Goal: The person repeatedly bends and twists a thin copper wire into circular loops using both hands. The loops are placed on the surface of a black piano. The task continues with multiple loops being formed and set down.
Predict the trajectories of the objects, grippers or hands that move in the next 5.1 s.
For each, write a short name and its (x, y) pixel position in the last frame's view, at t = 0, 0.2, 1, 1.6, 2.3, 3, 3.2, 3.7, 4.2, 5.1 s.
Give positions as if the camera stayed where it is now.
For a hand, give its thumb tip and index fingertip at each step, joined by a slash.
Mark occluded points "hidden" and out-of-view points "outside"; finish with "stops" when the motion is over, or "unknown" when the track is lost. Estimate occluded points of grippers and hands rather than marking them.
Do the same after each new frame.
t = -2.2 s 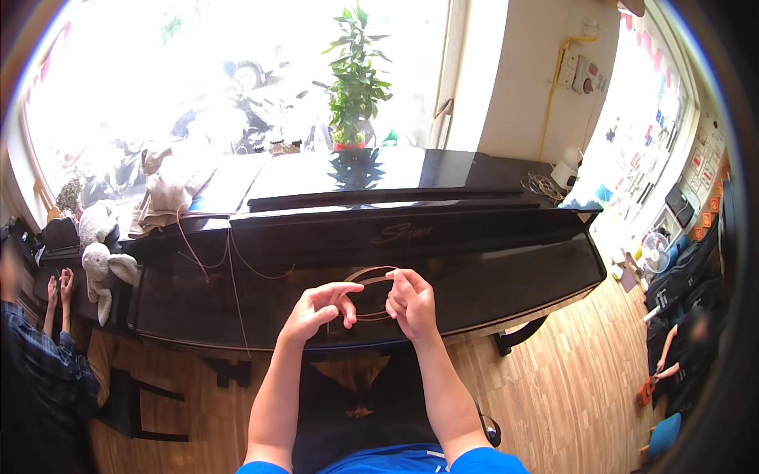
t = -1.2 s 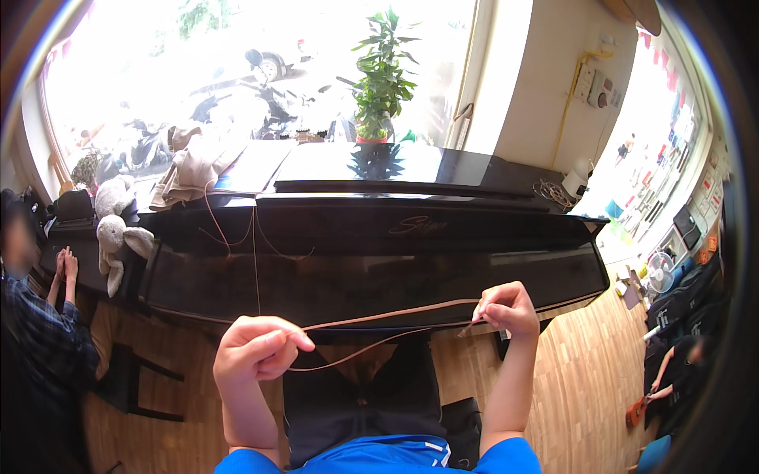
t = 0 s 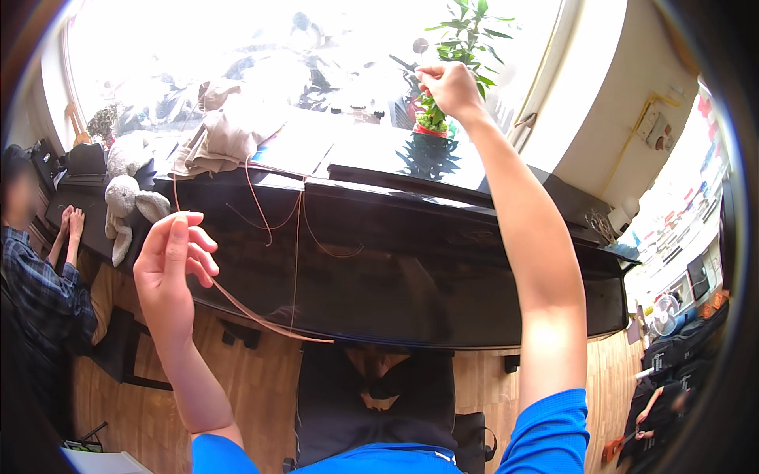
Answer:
thick copper wire: (177, 196) (203, 168) (245, 171) (301, 198) (311, 201) stops
left hand: (176, 221)/(196, 213) (189, 211)/(197, 202) (268, 207)/(260, 198) (289, 206)/(276, 183) (442, 263)/(417, 270) (425, 284)/(423, 272) (425, 284)/(424, 269) (427, 284)/(423, 273) stops
right hand: (421, 76)/(420, 72) (395, 77)/(395, 76) (397, 97)/(397, 94) (503, 248)/(500, 238) (472, 269)/(476, 261) (438, 276)/(444, 267) (438, 275)/(444, 266) (440, 277)/(445, 270) stops

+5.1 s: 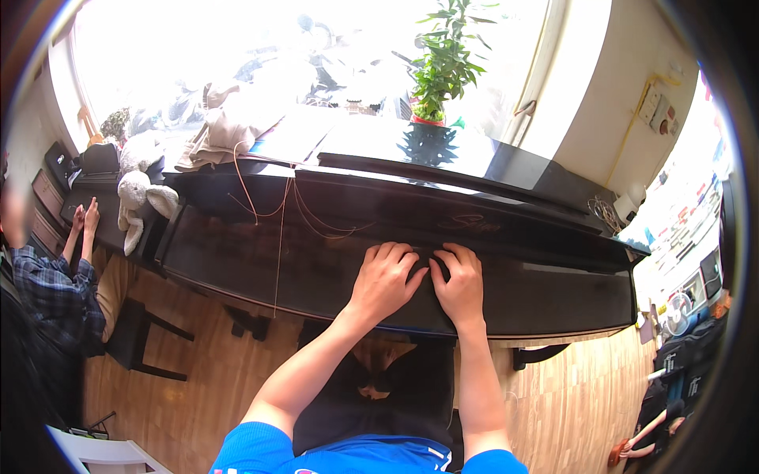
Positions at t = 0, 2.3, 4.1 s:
thin copper wire: (285, 196) (317, 140) hidden
left hand: (422, 269)/(415, 259) (350, 60)/(359, 54) unknown

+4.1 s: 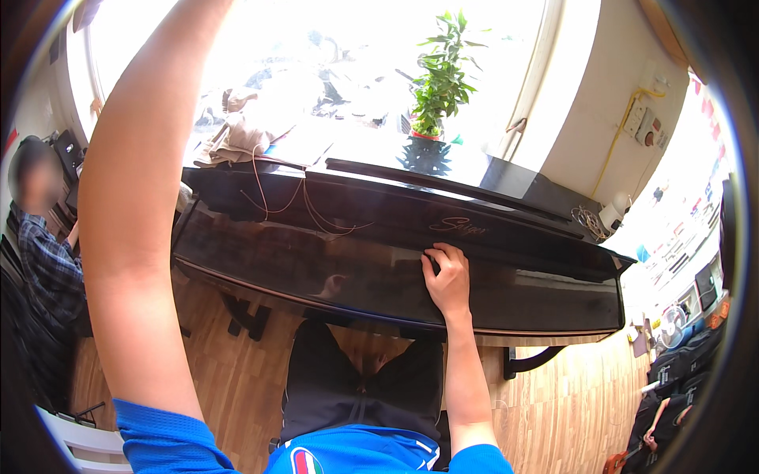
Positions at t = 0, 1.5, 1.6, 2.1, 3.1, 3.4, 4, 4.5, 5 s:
thin copper wire: hidden (427, 302) (403, 290) (406, 250) (400, 248) (408, 257) (406, 277) (399, 307) (437, 246)
left hand: outside (291, 326)/(290, 304) (381, 299)/(373, 255) (389, 243)/(378, 264) (384, 257)/(386, 267) (396, 272)/(399, 272) (403, 296)/(395, 293) (399, 290)/(402, 296) (404, 271)/(408, 276)

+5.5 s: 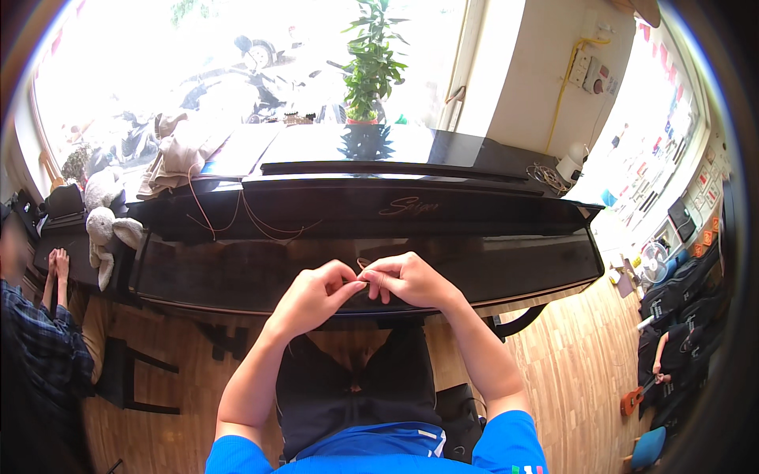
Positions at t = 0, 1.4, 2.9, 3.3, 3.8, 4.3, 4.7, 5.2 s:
left hand: (358, 287)/(357, 279) (348, 245)/(364, 260) (350, 245)/(364, 253) (347, 246)/(361, 257) (344, 247)/(358, 258) (347, 247)/(359, 254) stops
right hand: (369, 275)/(363, 280) (396, 250)/(381, 259) (390, 259)/(377, 257) (381, 264)/(375, 255) (385, 269)/(373, 259) (384, 255)/(371, 250) (383, 256)/(372, 255) (388, 259)/(378, 265)

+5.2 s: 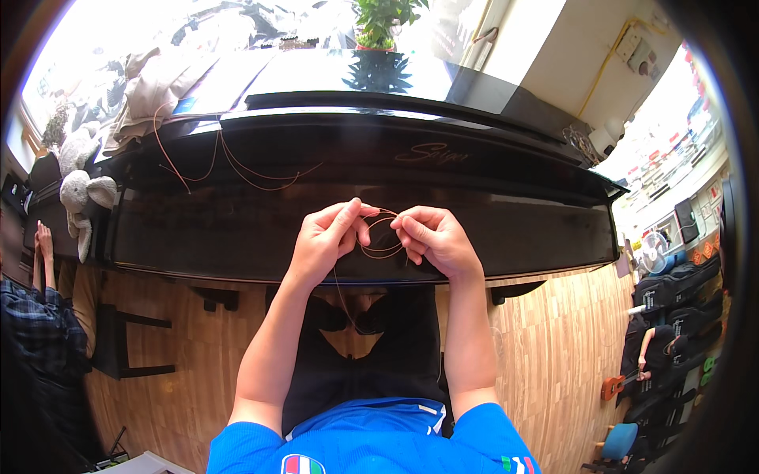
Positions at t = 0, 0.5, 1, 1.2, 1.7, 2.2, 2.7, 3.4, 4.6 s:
thin copper wire: (381, 232) (393, 229) (388, 234) (396, 233) (413, 233) (424, 239) (388, 230) (387, 232) (378, 230)
left hand: (355, 203)/(375, 211) (348, 198)/(370, 206) (351, 199)/(373, 207) (346, 200)/(361, 217) (333, 200)/(346, 220) (390, 244)/(393, 214) (372, 200)/(377, 221) (377, 219)/(387, 229) (369, 206)/(375, 213)
right hand: (406, 220)/(393, 225) (418, 214)/(407, 219) (404, 216)/(396, 216) (408, 214)/(400, 214) (421, 212)/(412, 213) (422, 212)/(414, 214) (396, 204)/(386, 208) (407, 199)/(394, 207) (409, 208)/(405, 204)

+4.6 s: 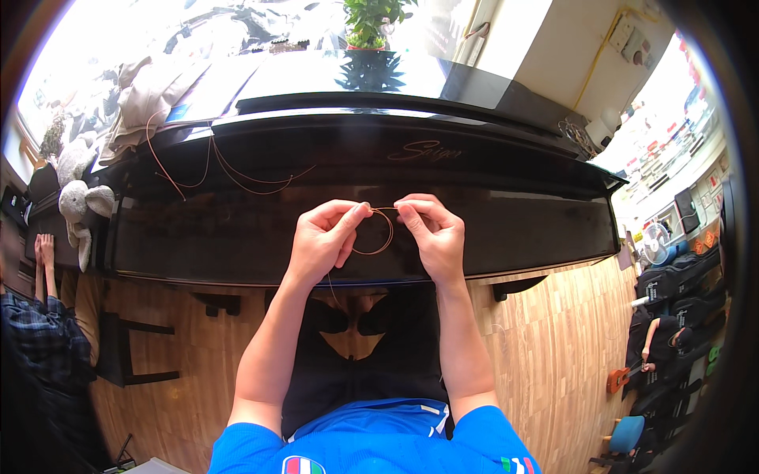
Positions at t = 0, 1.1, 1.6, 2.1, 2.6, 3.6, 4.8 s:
left hand: (362, 207)/(368, 213) (355, 205)/(362, 208) (353, 204)/(361, 206) (357, 208)/(363, 207) (359, 211)/(366, 208) (352, 206)/(362, 205) (345, 203)/(357, 204)
right hand: (402, 208)/(398, 203) (392, 225)/(380, 213) (392, 220)/(398, 199) (383, 221)/(395, 203) (381, 213)/(382, 202) (383, 221)/(381, 206) (376, 221)/(365, 211)

